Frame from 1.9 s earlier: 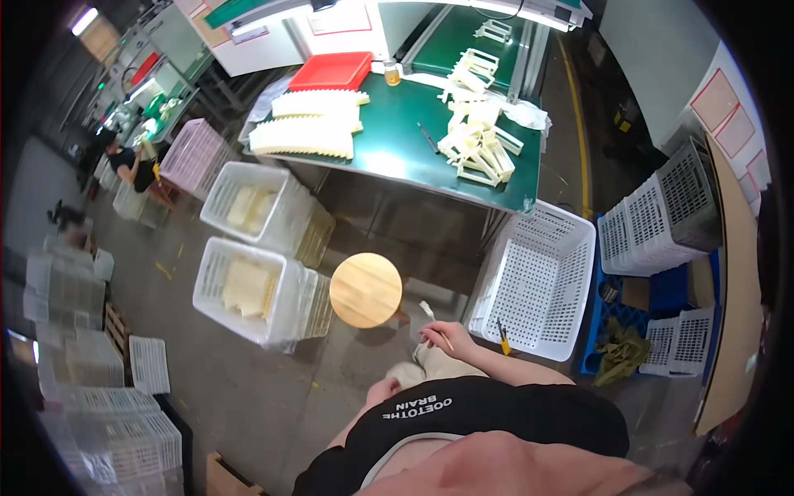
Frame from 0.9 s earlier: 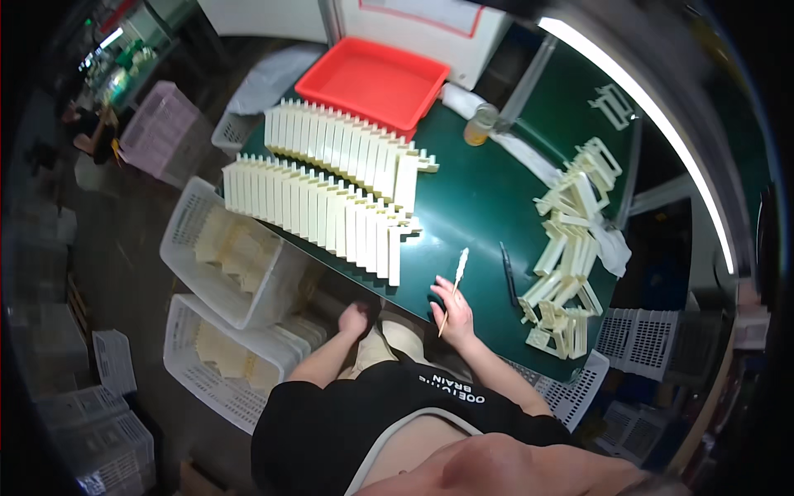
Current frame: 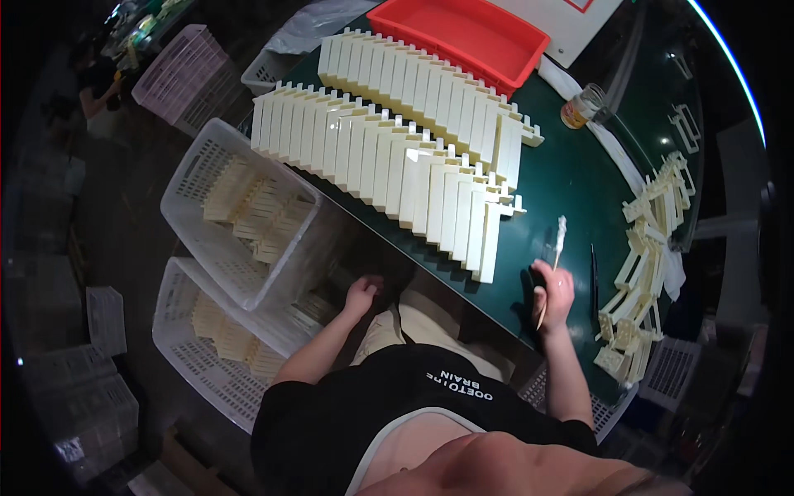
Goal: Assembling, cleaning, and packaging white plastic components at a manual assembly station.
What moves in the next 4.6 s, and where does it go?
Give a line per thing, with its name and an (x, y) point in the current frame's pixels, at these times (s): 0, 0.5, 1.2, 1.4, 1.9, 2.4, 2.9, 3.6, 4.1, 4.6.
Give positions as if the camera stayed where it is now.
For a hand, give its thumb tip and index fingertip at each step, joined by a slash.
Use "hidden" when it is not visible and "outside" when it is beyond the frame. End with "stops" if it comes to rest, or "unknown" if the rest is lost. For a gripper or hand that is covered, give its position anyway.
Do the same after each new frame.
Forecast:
wooden swab stick with white tip: (552, 269) (583, 232) stops
left hand: (375, 285)/(380, 282) (412, 234)/(425, 208) (519, 287)/(538, 278) (578, 323)/(594, 318) unknown
right hand: (533, 285)/(540, 266) (488, 269)/(500, 240) (642, 343)/(652, 333) (628, 328)/(636, 323) unknown

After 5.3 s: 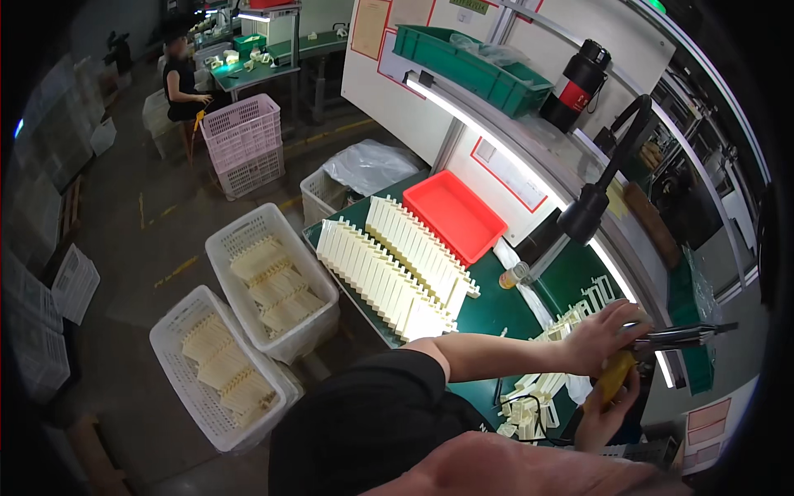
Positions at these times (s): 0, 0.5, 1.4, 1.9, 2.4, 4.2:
yellow-handled heat gun: (627, 356) (590, 376) (608, 467) (580, 411) (565, 406) (582, 397)
gray tape roll: (630, 330) (604, 348) (601, 459) (570, 402) stops
left hand: (611, 365)/(647, 324) (583, 378)/(612, 348) (576, 479)/(615, 452) (562, 419)/(581, 392) (500, 337)/(498, 326) (530, 415)/(535, 411)
right hand: (602, 386)/(635, 369) (564, 403)/(598, 391) (581, 487)/(594, 481) (570, 420)/(571, 415) (567, 412)/(559, 418) outside/(636, 495)

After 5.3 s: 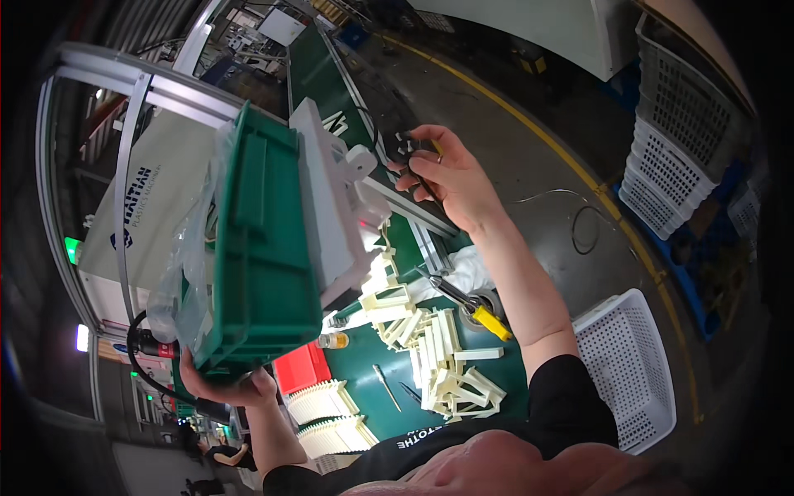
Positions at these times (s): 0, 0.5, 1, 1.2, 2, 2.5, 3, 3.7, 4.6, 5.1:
black power plug with cord: (406, 149) (372, 147) (363, 151) (344, 157) hidden hidden hidden hidden hidden hidden
left hand: (257, 354)/(184, 356) (269, 352)/(189, 381) (260, 360)/(193, 393) (247, 373)/(195, 390) (273, 342)/(242, 315) (424, 426)/(424, 418) (439, 454)/(441, 453) (430, 458)/(435, 455) (324, 451)/(328, 449) (302, 429)/(300, 423)
right hand: (414, 157)/(409, 135) (381, 159)/(382, 134) (375, 171)/(375, 149) (361, 177)/(356, 156) (382, 149)/(377, 141) (434, 119)/(428, 107) (491, 148)/(485, 130) (439, 435)/(439, 435) (493, 418)/(495, 418) (493, 413)/(496, 412)

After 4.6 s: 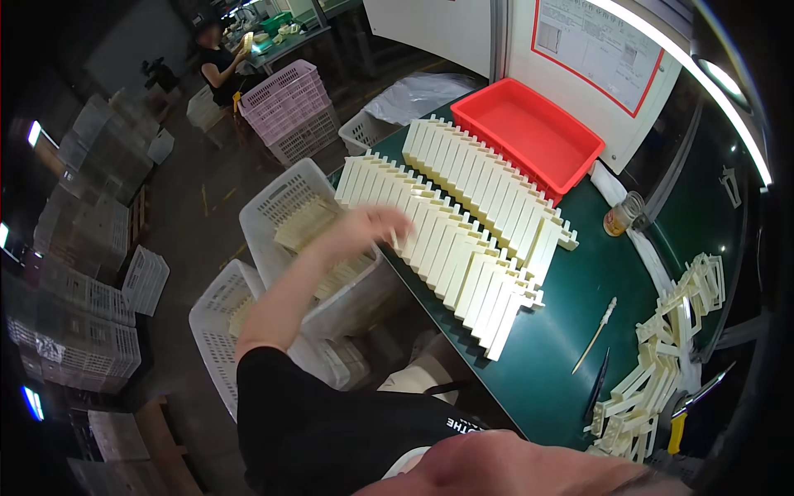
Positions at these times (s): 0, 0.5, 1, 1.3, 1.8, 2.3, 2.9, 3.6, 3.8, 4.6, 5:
left hand: (397, 244)/(406, 248) (363, 155)/(370, 148) (404, 247)/(416, 235) (418, 381)/(431, 368) (444, 400)/(449, 395) (455, 380)/(453, 374) (460, 385)/(468, 377) (470, 317)/(484, 301) (471, 330)/(490, 306) (539, 422)/(557, 421) (538, 449)/(554, 448)
right hand: (495, 431)/(492, 431) (493, 424)/(492, 424) (493, 419)/(494, 420) (465, 404)/(470, 400) (442, 414)/(445, 411) (481, 409)/(482, 411) (485, 427)/(484, 419) (497, 341)/(502, 322) (488, 345)/(495, 324) (588, 472)/(615, 464) (588, 438)/(615, 437)

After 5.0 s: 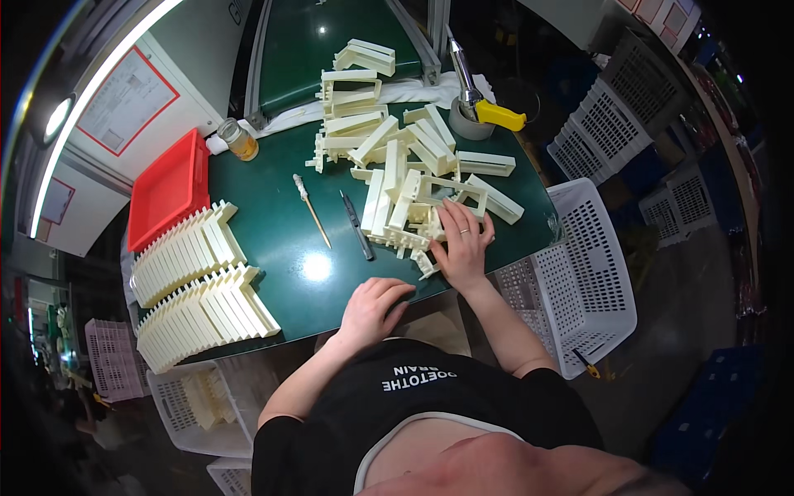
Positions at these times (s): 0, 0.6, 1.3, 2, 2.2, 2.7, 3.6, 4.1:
pair of white plastic frames: hidden (444, 246) (444, 246) (400, 268) (390, 272) (360, 280) (158, 182) (179, 186)
small bunch of white plastic frames: (489, 186) (488, 188) (459, 215) (457, 221) (457, 221) (457, 221) (441, 213) (209, 147)
large bunch of white plastic frames: (399, 205) (376, 209) stops
left hand: (405, 306)/(411, 289) (456, 301)/(447, 256) (422, 304)/(407, 263) (402, 310)/(407, 293) (391, 312)/(394, 292) (384, 300)/(367, 281) (160, 175)/(160, 170) (180, 177)/(173, 177)
right hand: (434, 241)/(444, 209) (490, 168)/(493, 154) (461, 231)/(462, 194) (425, 289)/(424, 268) (418, 292)/(415, 274) (391, 313)/(379, 286) (449, 241)/(454, 205) (204, 174)/(210, 139)

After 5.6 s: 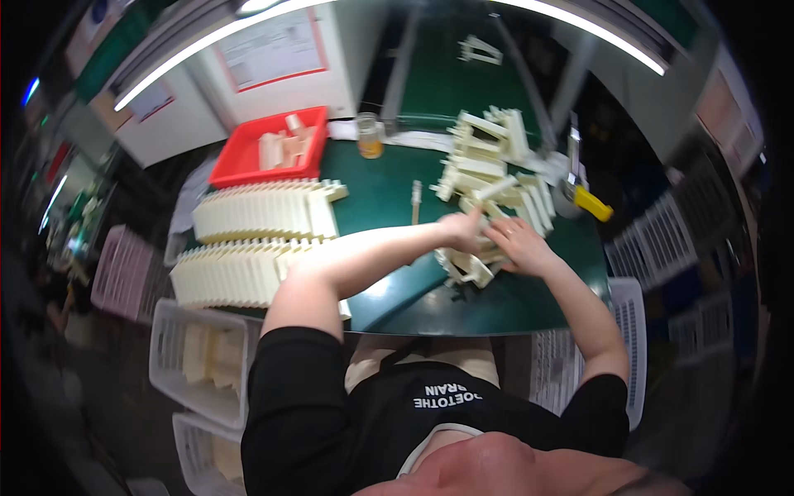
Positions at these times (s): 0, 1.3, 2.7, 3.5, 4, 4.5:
large bunch of white plastic frames: (478, 254) (281, 138) (274, 148) (274, 148) hidden hidden
handful of white plastic frames: (475, 180) (475, 180) (474, 181) (274, 113) (262, 130) hidden
nested white plastic frames: (533, 202) (533, 202) (531, 212) (309, 116) (286, 126) (285, 121)
left hand: (473, 254)/(474, 208) (266, 140)/(272, 112) (455, 198)/(478, 174) (277, 131)/(261, 111) (293, 165)/(284, 139) (286, 151)/(282, 139)
right hand: (506, 268)/(485, 232) (287, 152)/(275, 140) (545, 221)/(545, 192) (315, 121)/(320, 102) (290, 122)/(306, 108) (457, 155)/(456, 128)

